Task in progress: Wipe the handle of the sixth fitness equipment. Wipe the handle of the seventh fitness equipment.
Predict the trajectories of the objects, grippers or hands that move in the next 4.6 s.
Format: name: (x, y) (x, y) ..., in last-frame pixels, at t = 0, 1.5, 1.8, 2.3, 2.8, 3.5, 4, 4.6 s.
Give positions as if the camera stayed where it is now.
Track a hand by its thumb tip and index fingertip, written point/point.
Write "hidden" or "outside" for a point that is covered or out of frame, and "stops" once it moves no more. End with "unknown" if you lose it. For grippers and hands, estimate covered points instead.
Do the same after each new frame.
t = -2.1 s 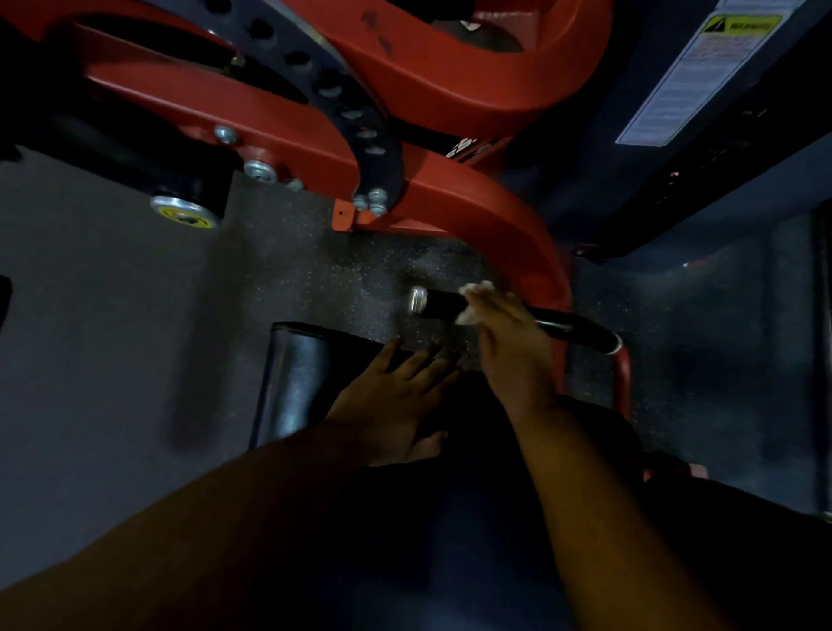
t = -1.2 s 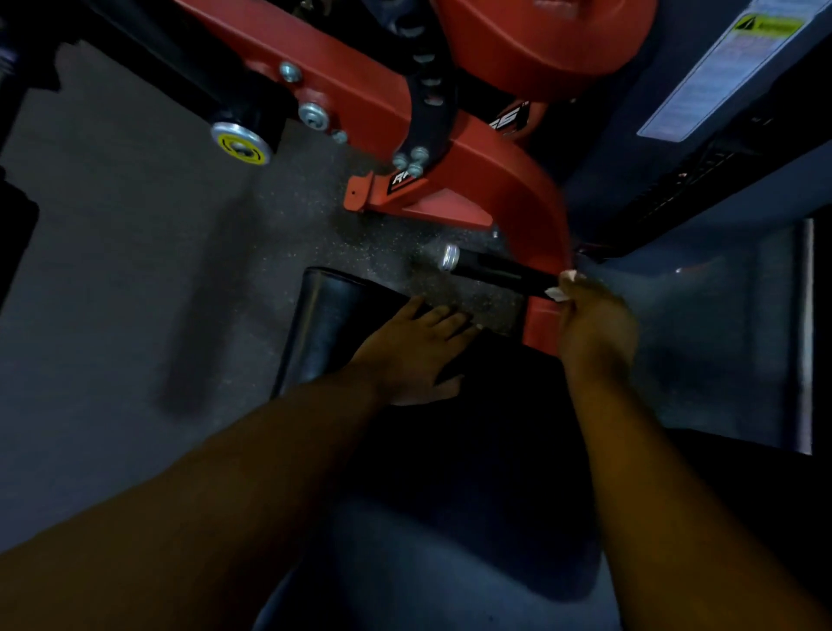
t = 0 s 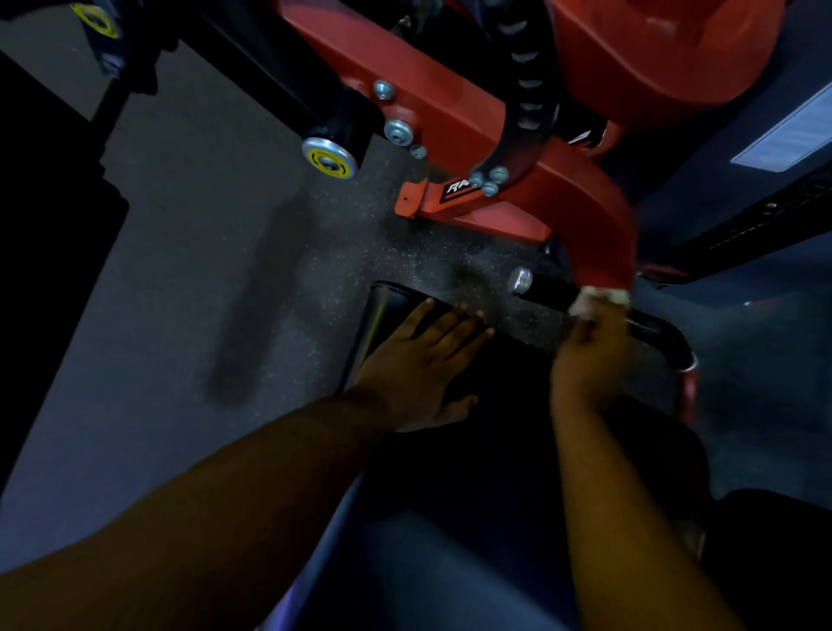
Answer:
crumpled white wipe: (598, 301) (614, 301) (610, 304) (629, 309) (605, 337) outside hidden hidden
left hand: (472, 394)/(484, 324) (511, 411)/(534, 346) (510, 411)/(533, 347) (508, 411)/(531, 346) (514, 414)/(538, 349) outside unknown
right hand: (560, 316)/(559, 302) (617, 316)/(615, 295) (624, 324)/(607, 294) (649, 332)/(635, 307) (621, 331)/(608, 321) outside unknown

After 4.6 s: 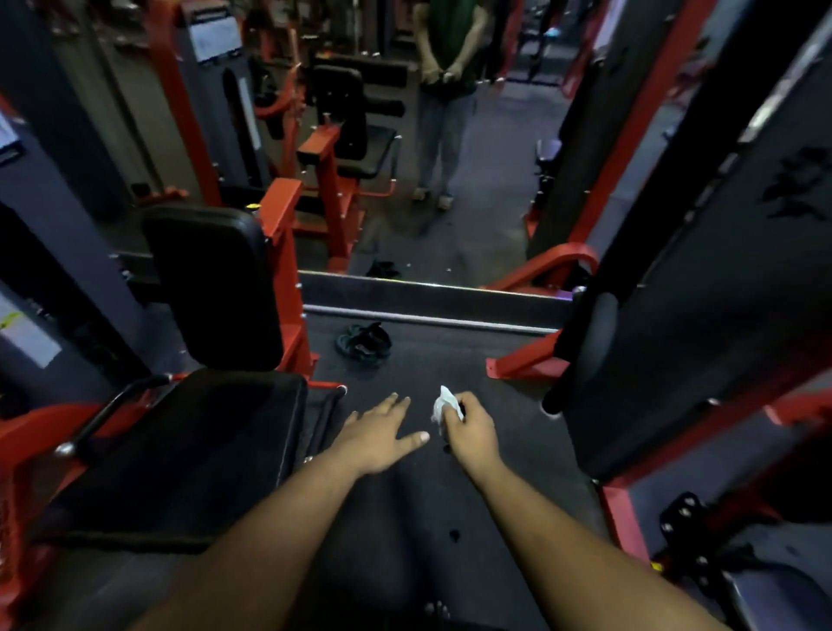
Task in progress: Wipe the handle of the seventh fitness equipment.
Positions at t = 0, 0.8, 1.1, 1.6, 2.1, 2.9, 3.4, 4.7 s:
crumpled white wipe: (446, 406) (638, 374) (651, 355) (615, 297) (571, 297) (567, 290) stops
left hand: (426, 433)/(405, 394) (637, 363)/(584, 307) (638, 322)/(578, 289) (623, 296)/(580, 309) (625, 292)/(580, 302) (617, 290)/(570, 295) (606, 288)/(563, 290) (615, 290)/(569, 294)
right hand: (448, 410)/(446, 415) (640, 371)/(641, 370) (652, 349)/(655, 348) (623, 302)/(615, 293) (583, 317)/(565, 306) (589, 304)/(569, 287) (571, 321)/(555, 304) (585, 314)/(563, 290)

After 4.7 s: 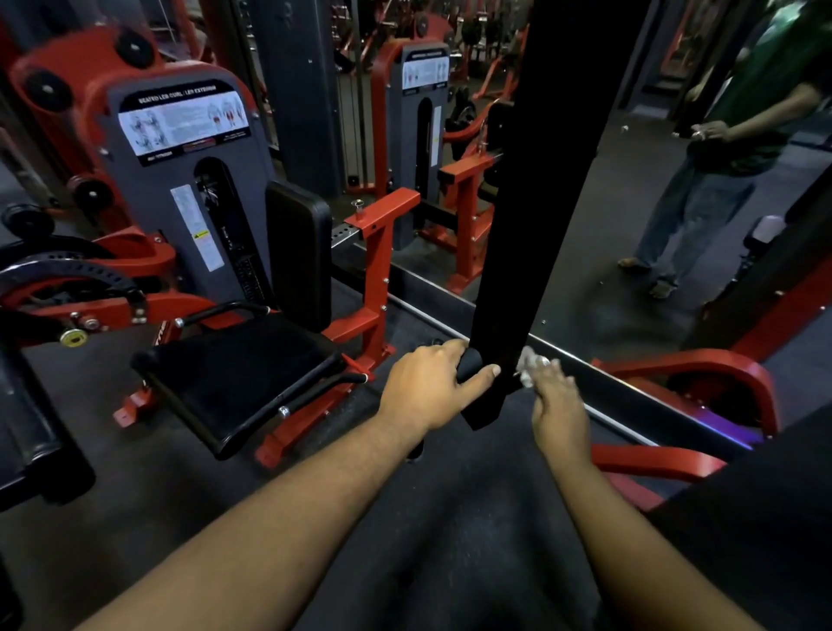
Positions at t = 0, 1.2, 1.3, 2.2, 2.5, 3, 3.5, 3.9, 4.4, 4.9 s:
crumpled white wipe: (530, 366) (525, 402) (541, 376) (412, 395) (442, 420) (424, 432) (553, 420) (528, 361) (523, 361) (520, 394)
left hand: (495, 362)/(467, 349) (477, 355)/(472, 342) (457, 352)/(473, 333) (396, 414)/(410, 400) (421, 403)/(424, 366) (422, 402)/(412, 390) (448, 408)/(434, 358) (465, 384)/(452, 355) (464, 381)/(449, 351) (458, 389)/(449, 352)
right hand: (547, 402)/(530, 361) (528, 413)/(523, 395) (547, 399)/(548, 374) (442, 445)/(408, 393) (447, 423)/(442, 404) (426, 430)/(413, 417) (562, 422)/(549, 415) (543, 396)/(529, 356) (534, 390)/(524, 358) (519, 428)/(512, 400)

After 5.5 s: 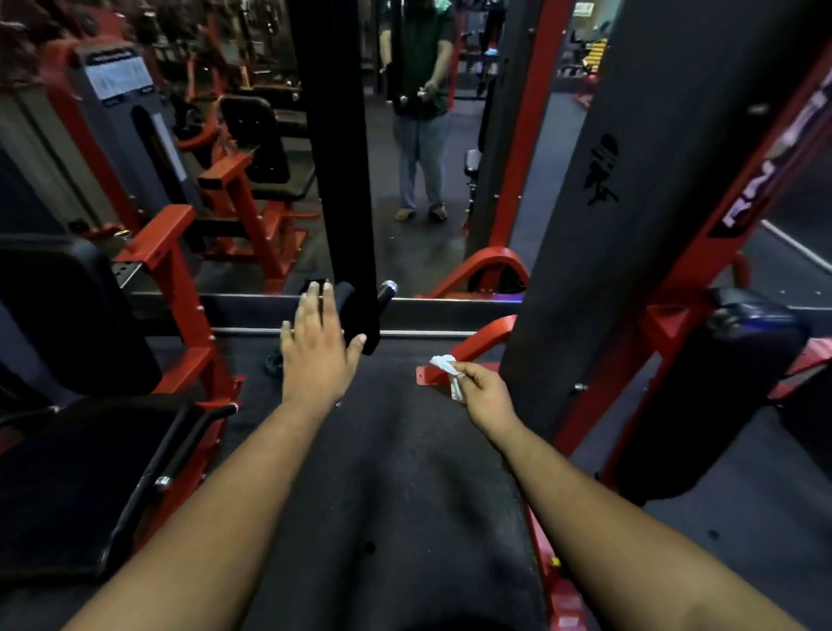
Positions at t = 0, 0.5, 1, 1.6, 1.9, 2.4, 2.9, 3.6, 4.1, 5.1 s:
crumpled white wipe: (449, 373) (560, 425) outside outside outside outside outside outside outside outside
left hand: (361, 340)/(323, 292) (505, 427)/(480, 376) (660, 599)/(646, 525) outside outside outside outside outside outside outside
right hand: (457, 379)/(446, 368) (574, 434)/(559, 421) outside outside outside outside outside outside outside outside

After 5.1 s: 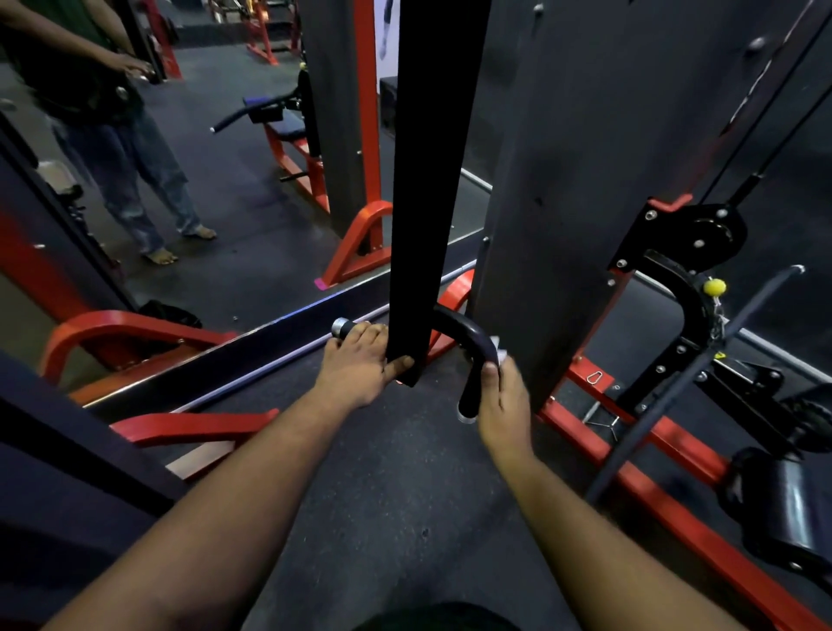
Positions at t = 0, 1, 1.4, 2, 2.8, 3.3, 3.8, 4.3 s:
crumpled white wipe: (498, 350) (449, 335) (473, 314) (496, 348) (478, 389) (369, 380) (361, 323) (357, 324)
black machine swing arm with curved handle: (426, 219) (425, 220) (426, 223) (422, 224) (426, 221) (445, 201) (451, 215) (446, 215)
left hand: (409, 357)/(388, 325) (411, 358)/(386, 327) (410, 358)/(388, 325) (408, 360)/(386, 327) (410, 354)/(388, 319) (334, 349)/(337, 312) (334, 353)/(343, 312) (329, 354)/(340, 312)
right hand: (487, 358)/(484, 346) (461, 358)/(443, 333) (479, 309)/(467, 310) (496, 339)/(463, 352) (498, 425)/(486, 378) (385, 406)/(366, 370) (354, 354)/(358, 324) (357, 352)/(362, 318)

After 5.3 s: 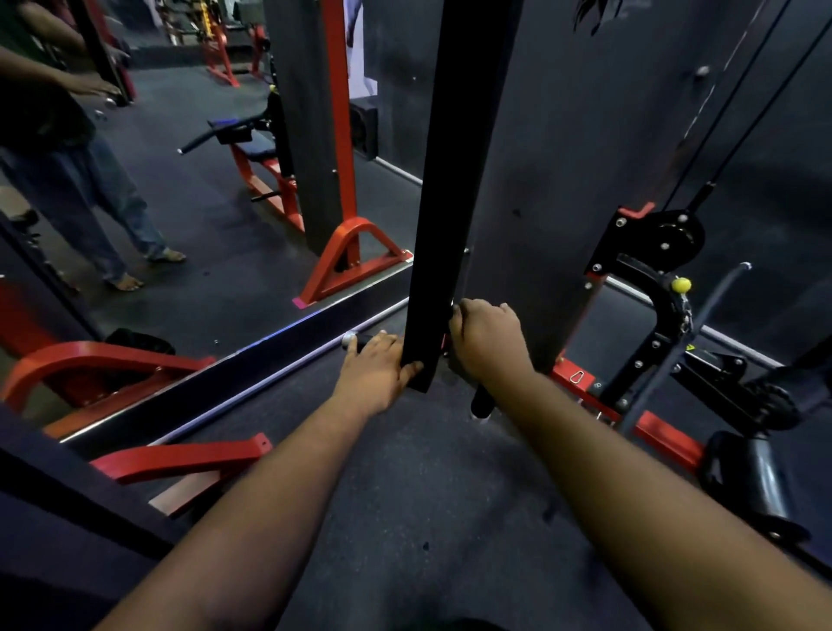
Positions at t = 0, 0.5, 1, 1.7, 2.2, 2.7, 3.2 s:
crumpled white wipe: (455, 310) (466, 356) (475, 395) (601, 500) (656, 476) (666, 426) (675, 350)
black machine swing arm with curved handle: (445, 228) (442, 229) (440, 247) (478, 295) (478, 295) hidden hidden
left hand: (417, 362)/(405, 342) (416, 361)/(402, 338) (414, 378)/(391, 337) (562, 525)/(523, 489) (630, 497)/(594, 468) (628, 450)/(594, 436) (639, 424)/(618, 428)
right hand: (458, 310)/(455, 324) (458, 304)/(458, 324) (461, 412)/(476, 406) (609, 504)/(597, 497) (665, 496)/(657, 468) (668, 436)/(662, 427) (683, 362)/(677, 348)

